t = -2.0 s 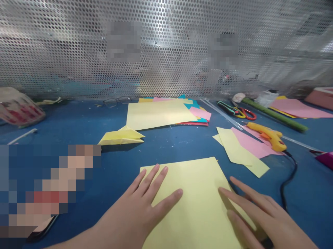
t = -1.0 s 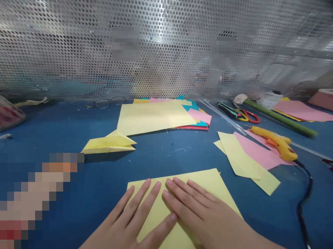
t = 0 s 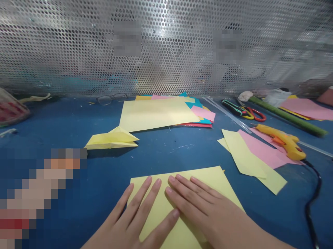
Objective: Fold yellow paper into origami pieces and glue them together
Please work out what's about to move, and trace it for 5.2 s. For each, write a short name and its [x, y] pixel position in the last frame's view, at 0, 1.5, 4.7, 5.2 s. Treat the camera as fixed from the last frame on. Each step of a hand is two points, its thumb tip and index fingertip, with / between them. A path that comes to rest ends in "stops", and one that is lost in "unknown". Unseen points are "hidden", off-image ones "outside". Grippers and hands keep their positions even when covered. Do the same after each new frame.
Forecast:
yellow paper sheet: [181, 205] [181, 207] [165, 187] [177, 152]
right hand: [181, 218]/[163, 191] [181, 228]/[163, 192] [172, 223]/[165, 234] [202, 161]/[199, 170]

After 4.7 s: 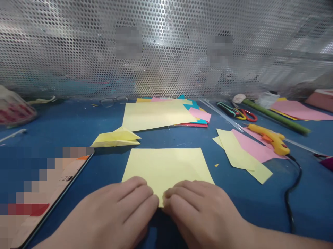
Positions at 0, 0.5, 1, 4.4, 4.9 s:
yellow paper sheet: [166, 173] [176, 145] [172, 165] [198, 208] [210, 207]
right hand: [172, 199]/[167, 210] [197, 151]/[194, 159] [170, 193]/[165, 200] [190, 157]/[182, 162] [195, 150]/[191, 157]

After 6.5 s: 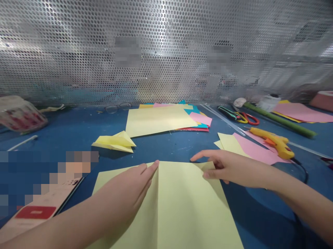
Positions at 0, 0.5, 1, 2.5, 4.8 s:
yellow paper sheet: [166, 204] [167, 204] [168, 204] [173, 200] [138, 191]
yellow paper half sheet: hidden hidden hidden [214, 199] [210, 192]
left hand: [150, 180]/[156, 164] [151, 234]/[158, 171] [161, 244]/[157, 169] [167, 215]/[166, 180] outside/[177, 195]
right hand: [202, 173]/[191, 164] [204, 173]/[193, 164] [201, 159]/[203, 162] [200, 148]/[202, 148] [202, 157]/[200, 154]

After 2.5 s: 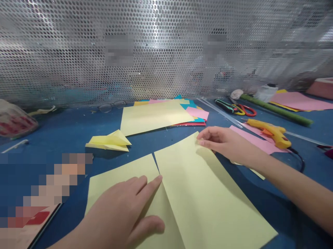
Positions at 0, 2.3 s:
yellow paper sheet: [169, 197] [132, 191]
yellow paper half sheet: [211, 194] [206, 187]
left hand: [163, 213]/[162, 178] outside/[172, 193]
right hand: [195, 143]/[198, 144] [197, 153]/[196, 149]

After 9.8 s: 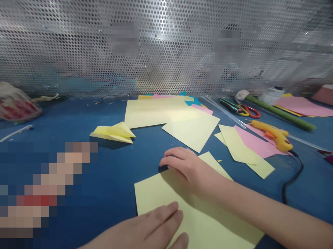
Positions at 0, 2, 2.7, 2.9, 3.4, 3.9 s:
yellow paper sheet: [190, 204] [182, 186] stops
left hand: [173, 244]/[183, 228] [158, 219]/[182, 207] [162, 223]/[185, 204] [167, 226]/[185, 203] [166, 223]/[185, 203] [168, 226]/[185, 206]
right hand: [173, 164]/[159, 169] [189, 178]/[204, 190] [191, 175]/[204, 189] [192, 176]/[204, 190] [194, 177]/[205, 191] [197, 174]/[204, 190]

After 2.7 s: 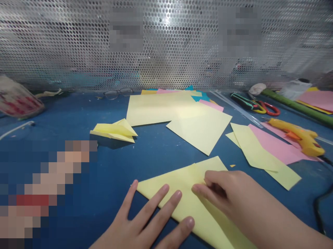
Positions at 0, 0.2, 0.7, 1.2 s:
left hand: [165, 242]/[193, 220] [170, 245]/[192, 218] [170, 243]/[192, 218] [172, 243]/[192, 221]
right hand: [199, 182]/[216, 201] [200, 183]/[215, 202] [203, 184]/[216, 203] [206, 182]/[215, 202]

